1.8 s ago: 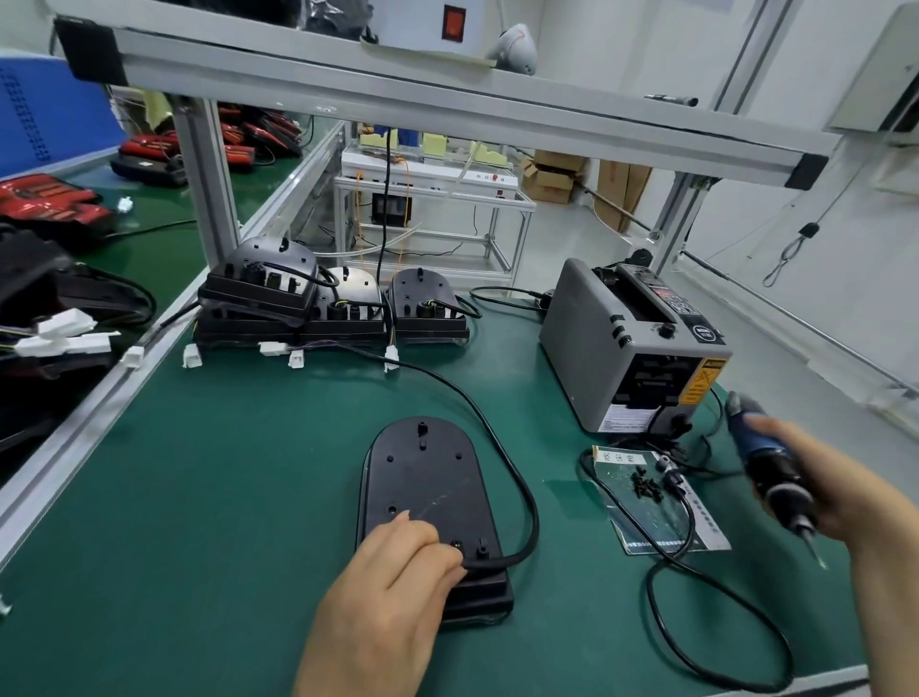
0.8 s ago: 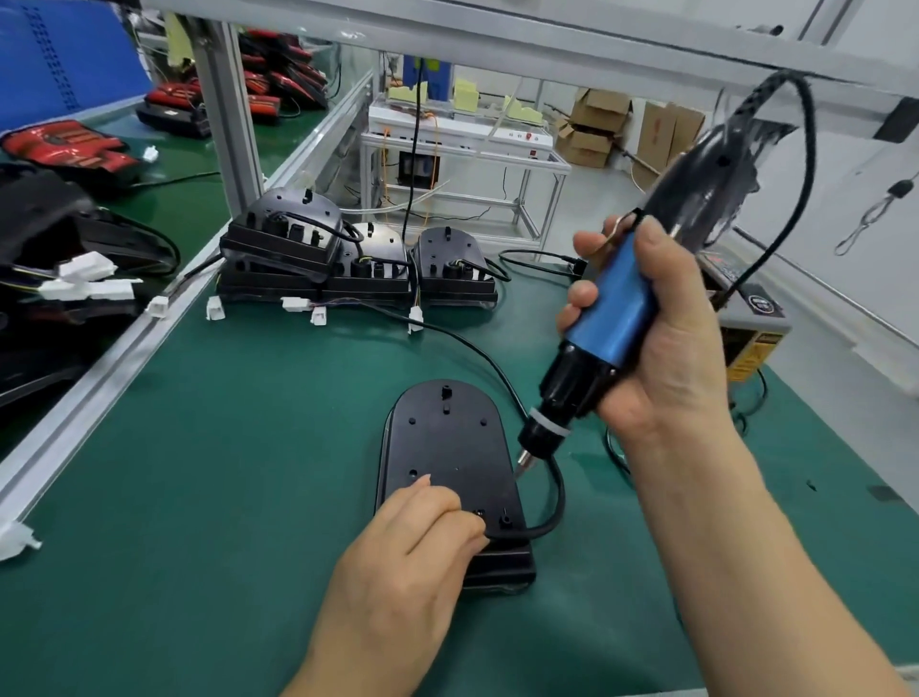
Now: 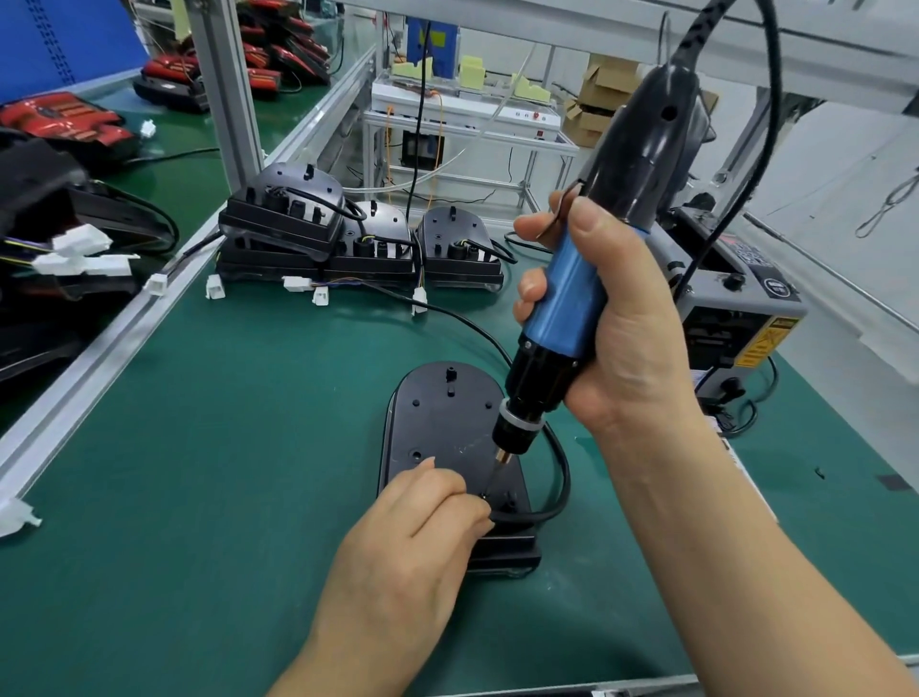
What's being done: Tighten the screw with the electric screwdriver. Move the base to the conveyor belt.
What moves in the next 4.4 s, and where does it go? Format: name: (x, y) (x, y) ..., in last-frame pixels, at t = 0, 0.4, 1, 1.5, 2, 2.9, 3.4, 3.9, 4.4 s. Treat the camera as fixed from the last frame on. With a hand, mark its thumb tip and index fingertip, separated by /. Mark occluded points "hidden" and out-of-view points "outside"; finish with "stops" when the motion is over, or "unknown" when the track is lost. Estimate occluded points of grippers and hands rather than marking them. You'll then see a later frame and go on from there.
blue and black electric screwdriver: (577, 287) (550, 279) (541, 284) (555, 302) (658, 288) (798, 458) (777, 461) (795, 462) (795, 462)
left hand: (475, 511)/(474, 503) (472, 509)/(470, 506) (471, 506)/(466, 506) (475, 507)/(467, 507) (479, 510)/(469, 514) (490, 520)/(475, 523) stops
right hand: (559, 214)/(544, 215) (511, 224)/(503, 215) (496, 233)/(488, 214) (510, 257)/(488, 224) (636, 222)/(595, 219) (788, 407)/(780, 444) (759, 408)/(780, 458) (801, 384)/(788, 389) (721, 336)/(723, 345)

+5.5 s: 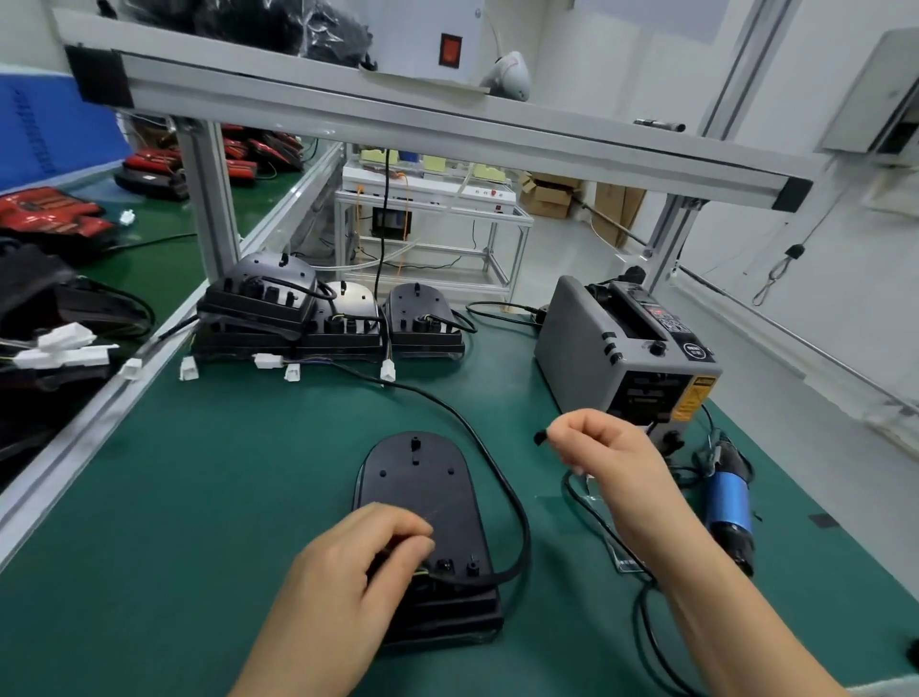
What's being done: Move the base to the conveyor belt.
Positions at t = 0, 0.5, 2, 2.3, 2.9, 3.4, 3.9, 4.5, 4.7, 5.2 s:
black plastic base with cable: (427, 525) (427, 525) (420, 549) (418, 550) (413, 553) (413, 553) (415, 541) stops
small piece of black tape: (540, 437) (411, 486) (382, 521) stops
left hand: (430, 540)/(436, 553) (411, 497)/(410, 508) (362, 528)/(368, 470) (362, 531)/(366, 471) (363, 530)/(367, 471) (373, 516)/(367, 474) (334, 526)/(378, 495) (308, 606)/(381, 524) (313, 602)/(384, 527) (265, 424)/(199, 357)
right hand: (545, 431)/(548, 446) (426, 487)/(428, 497) (382, 512)/(385, 531) (379, 508)/(386, 535) (379, 506)/(383, 525) (380, 504)/(386, 521) (430, 489)/(420, 494) (489, 487)/(491, 457) (497, 489)/(507, 471) (496, 433)/(484, 427)

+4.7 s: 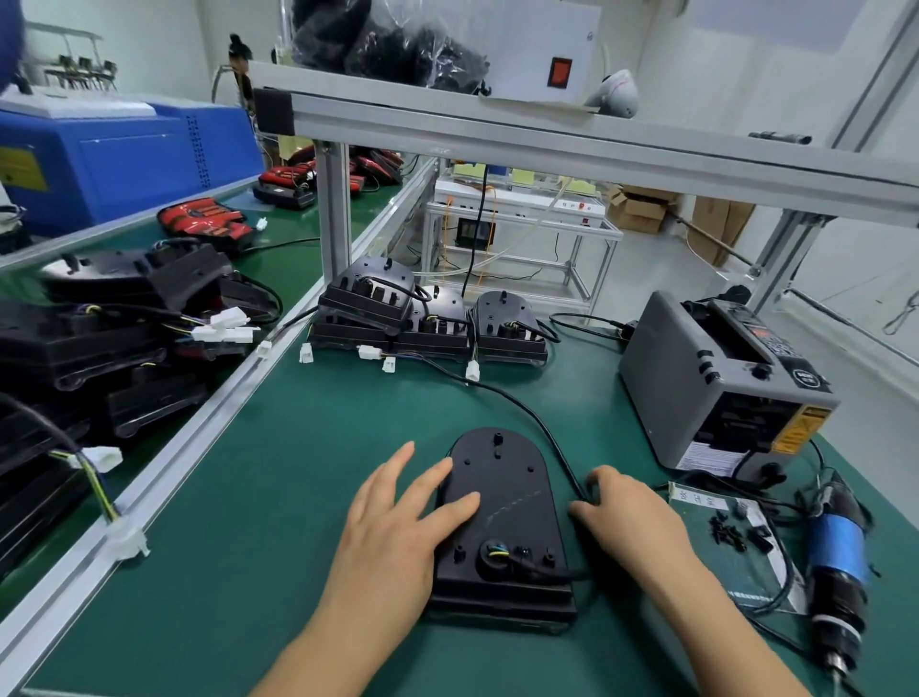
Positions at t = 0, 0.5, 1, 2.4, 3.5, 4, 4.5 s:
black plastic base with cable: (501, 529) (501, 529) (501, 529) (499, 468) (204, 258) hidden hidden
small piece of black tape: (466, 508) (466, 508) (466, 508) (467, 454) hidden hidden hidden
left hand: (401, 565)/(467, 510) (371, 405)/(325, 342) (367, 441)/(358, 465) (431, 513)/(449, 501) (157, 318)/(185, 306) unknown
right hand: (574, 494)/(585, 479) (580, 437)/(570, 429) (545, 476)/(559, 454) (533, 464)/(556, 425) (522, 476)/(511, 461) unknown

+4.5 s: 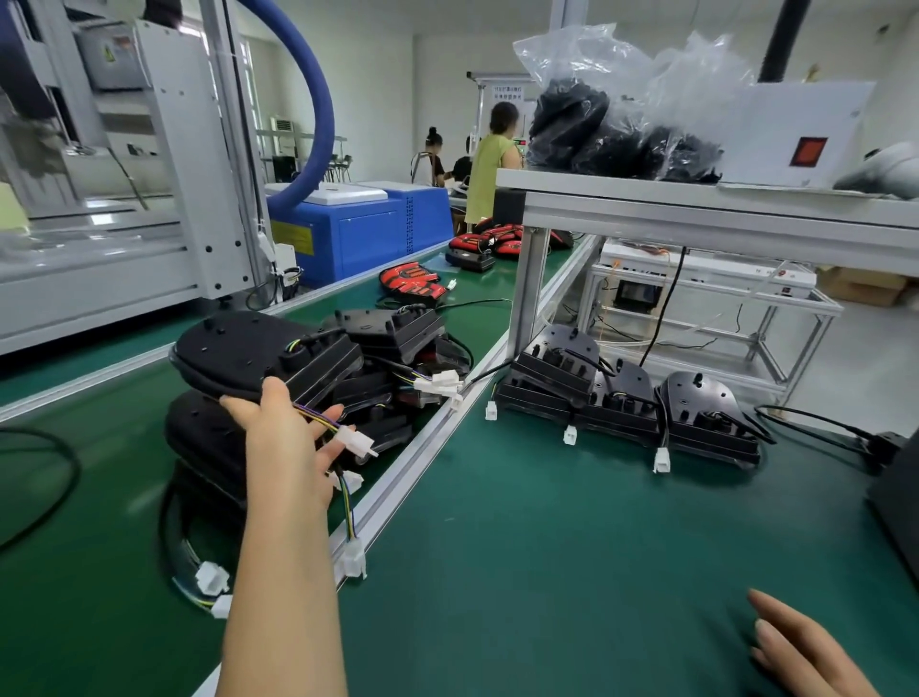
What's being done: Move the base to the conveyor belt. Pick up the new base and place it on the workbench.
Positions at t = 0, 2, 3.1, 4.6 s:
black plastic base with cable: (554, 365) hidden (727, 574) (718, 627)

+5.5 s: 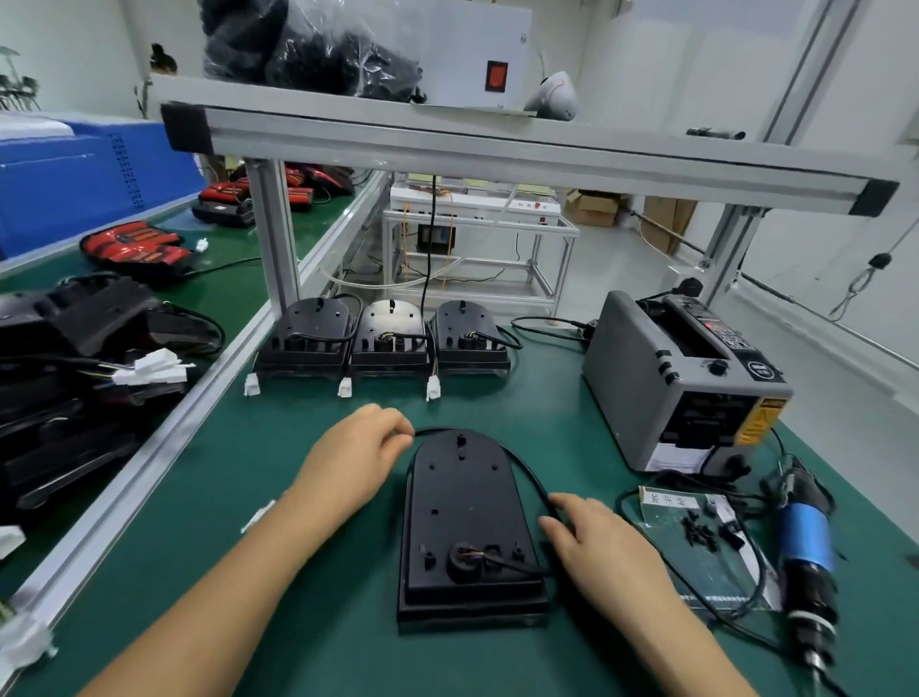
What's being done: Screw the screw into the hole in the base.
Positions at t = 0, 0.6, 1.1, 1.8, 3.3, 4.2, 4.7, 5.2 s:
small black cable clip: hidden hidden hidden (667, 477) (517, 561) (498, 565) (490, 568) (500, 562)
left hand: (406, 429)/(411, 432) (486, 577)/(492, 552) (492, 576)/(496, 572) (495, 579)/(501, 573) (518, 569)/(516, 577) (485, 575)/(483, 574) (490, 572)/(486, 576) (496, 549)/(498, 555)
right hand: (541, 503)/(545, 476) (541, 526)/(545, 508) (726, 498)/(717, 496) (678, 475)/(685, 498) (518, 584)/(508, 574) (492, 584)/(509, 592) (486, 572)/(498, 562) (499, 580)/(506, 579)

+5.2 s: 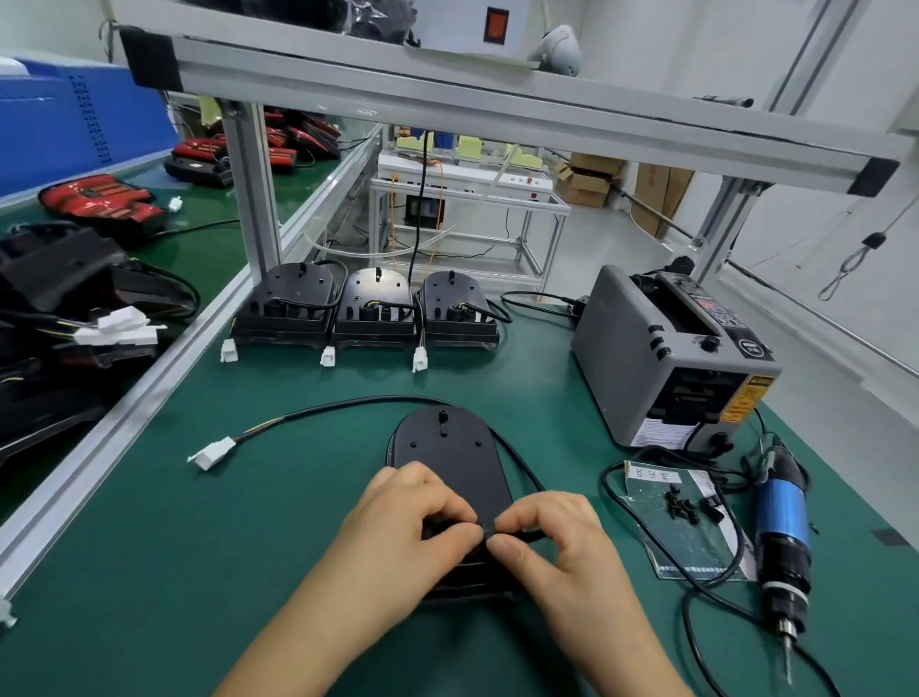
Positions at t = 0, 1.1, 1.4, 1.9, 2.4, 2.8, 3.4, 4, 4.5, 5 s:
small black screw: hidden hidden hidden hidden hidden (495, 515) (490, 519) (482, 530) hidden hidden
left hand: (483, 519)/(485, 525) (487, 533)/(484, 547) (489, 535)/(482, 554) (488, 535)/(480, 553) (489, 533)/(482, 551) (488, 531)/(484, 544) (489, 533)/(484, 546) (480, 548)/(480, 556) (462, 557)/(470, 540) (464, 559)/(467, 555)
right hand: (484, 550)/(492, 549) (477, 515)/(487, 532) (645, 473)/(644, 493) (685, 489)/(695, 501) (587, 475)/(588, 473) (496, 530)/(496, 529) (486, 527)/(491, 528) (476, 532)/(485, 528) (487, 538)/(503, 541) (482, 541)/(493, 537)

